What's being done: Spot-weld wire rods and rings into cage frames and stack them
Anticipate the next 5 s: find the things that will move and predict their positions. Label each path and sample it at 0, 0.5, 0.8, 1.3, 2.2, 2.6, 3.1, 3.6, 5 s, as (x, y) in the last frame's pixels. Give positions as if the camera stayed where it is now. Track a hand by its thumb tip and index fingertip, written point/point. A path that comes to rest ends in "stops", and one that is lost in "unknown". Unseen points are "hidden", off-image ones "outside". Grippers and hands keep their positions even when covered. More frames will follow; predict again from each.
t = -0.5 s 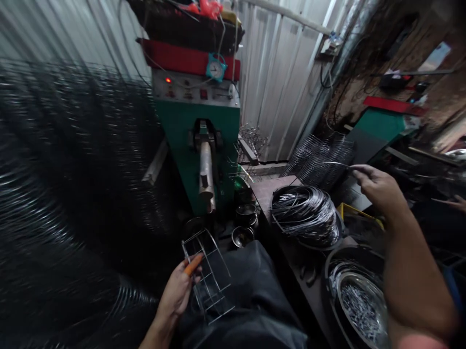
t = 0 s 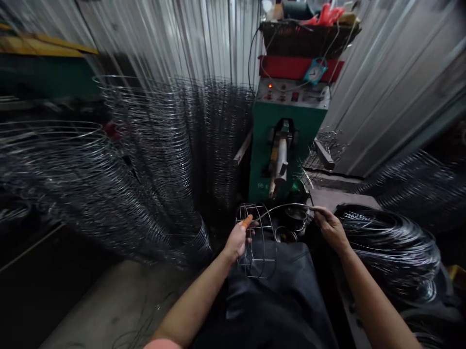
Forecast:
wire basket frame: (256, 241) (252, 234) (249, 235) (244, 234) (255, 220) (261, 215) (262, 212) (263, 213) hidden
curved wire handle rods: (285, 206) (276, 233) (271, 235) (267, 236) (286, 207) (284, 203) (283, 200) (283, 200) (286, 208)
left hand: (252, 215)/(255, 223) (265, 228)/(260, 233) (258, 229)/(257, 227) (251, 237)/(250, 234) (260, 210)/(256, 212) (264, 204)/(261, 206) (265, 201)/(261, 203) (265, 200)/(261, 203) unknown

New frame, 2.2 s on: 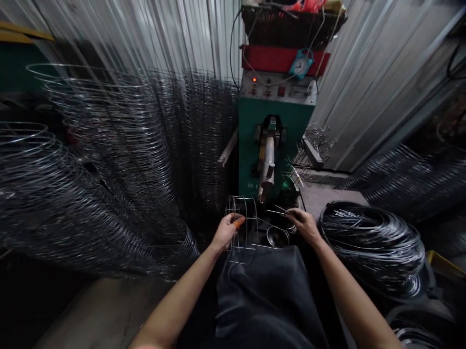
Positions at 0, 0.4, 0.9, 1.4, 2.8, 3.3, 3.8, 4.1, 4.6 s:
wire basket frame: (242, 229) (249, 223) (250, 219) (250, 219) hidden (251, 216) stops
curved wire handle rods: (275, 212) (273, 207) (272, 204) (272, 204) (275, 212) (270, 204) (269, 203) (268, 200) (268, 198)
left hand: (246, 218)/(243, 219) (252, 211)/(249, 212) (252, 207)/(249, 208) (253, 206)/(249, 208) unknown
right hand: (286, 216)/(285, 215) (281, 210)/(279, 211) (279, 207)/(278, 207) (279, 205)/(277, 206) (275, 219)/(276, 219) (272, 208)/(274, 208) (272, 207)/(275, 208) (272, 204)/(275, 206) (271, 200)/(274, 202)

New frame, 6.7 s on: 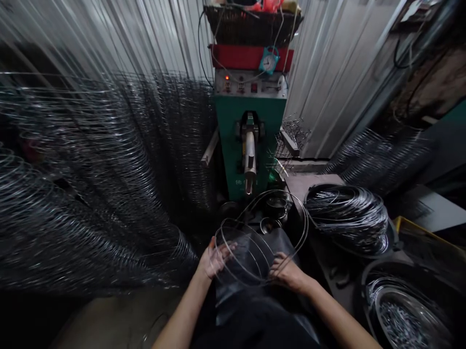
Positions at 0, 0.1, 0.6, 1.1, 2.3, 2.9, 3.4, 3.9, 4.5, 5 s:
wire basket frame: (245, 253) (248, 249) (238, 242) (237, 244) (246, 216) (245, 210) (245, 210) (241, 207) stops
curved wire handle rods: (285, 199) (292, 207) (274, 219) (272, 218) (266, 192) (264, 188) (264, 187) (261, 186) stops
left hand: (218, 237)/(232, 239) (213, 238)/(227, 238) (240, 249)/(231, 232) (237, 251)/(228, 234) (245, 208)/(234, 203) (245, 200)/(233, 198) (244, 201)/(233, 198) (240, 198)/(229, 195) (238, 194)/(230, 192) (239, 194)/(232, 191)
right hand: (269, 282)/(269, 282) (265, 281)/(267, 282) (256, 272)/(256, 266) (270, 220)/(269, 220) (262, 190)/(265, 190) (260, 184)/(263, 185) (260, 184)/(261, 185) (255, 180)/(257, 182) stops

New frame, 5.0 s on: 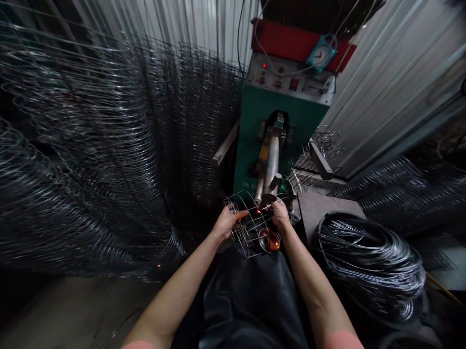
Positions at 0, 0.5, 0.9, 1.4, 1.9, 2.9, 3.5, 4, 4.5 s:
wire basket frame: (249, 224) (228, 253) (229, 262) (255, 335) outside (245, 332) (244, 326) (246, 328) (246, 321)
curved wire handle rods: (274, 204) (272, 207) (272, 227) (261, 263) (272, 208) (259, 213) stops
left hand: (249, 212)/(240, 203) (215, 247)/(215, 237) (212, 259)/(215, 241) (202, 258)/(197, 225) (249, 215)/(258, 199) (246, 218)/(254, 213) unknown
right hand: (269, 196)/(270, 198) (290, 240)/(298, 226) (284, 236)/(285, 226) (289, 271)/(280, 260) (289, 218)/(286, 211) (269, 218)/(263, 215) (268, 217)/(263, 215) (269, 216)/(265, 214) (270, 217)/(268, 218)

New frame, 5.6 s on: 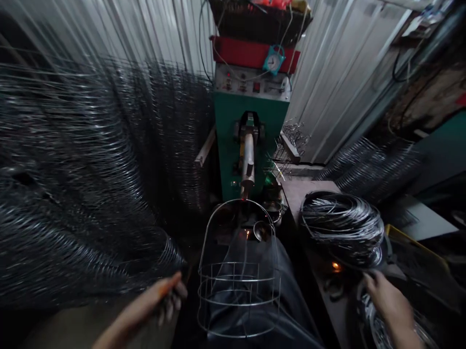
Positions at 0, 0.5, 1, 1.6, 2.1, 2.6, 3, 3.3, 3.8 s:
wire basket frame: (239, 296) (237, 293) (212, 305) (215, 277) (217, 259) (224, 253) (222, 242) (222, 235) (221, 235)
curved wire handle rods: (240, 201) (239, 201) (239, 220) (248, 228) (248, 220) (249, 212) (247, 206) (246, 202) (244, 201)
small metal wire piece: hidden hidden hidden (263, 229) (253, 223) (251, 213) (248, 206) (247, 199) hidden
left hand: (187, 270)/(190, 282) (201, 290)/(214, 284) (195, 309)/(193, 294) (219, 283)/(207, 271) (219, 266)/(209, 257) (222, 252)/(213, 247) (221, 238)/(211, 236) (222, 228)/(212, 228) (224, 228)/(212, 228)
right hand: (345, 258)/(344, 255) (390, 338)/outside unknown

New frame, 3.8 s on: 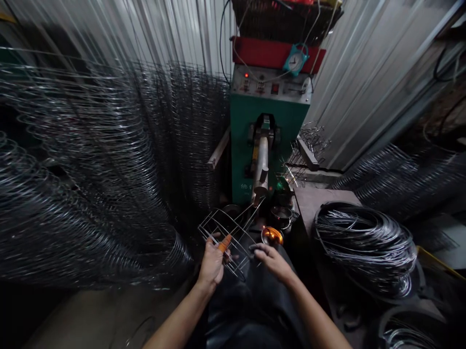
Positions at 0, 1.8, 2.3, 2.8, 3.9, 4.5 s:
wire basket frame: (229, 243) hidden (236, 270) (222, 262) (227, 259) (225, 267)
curved wire handle rods: (254, 207) hidden (267, 225) (259, 220) stops
right hand: (256, 243)/(252, 243) outside outside unknown

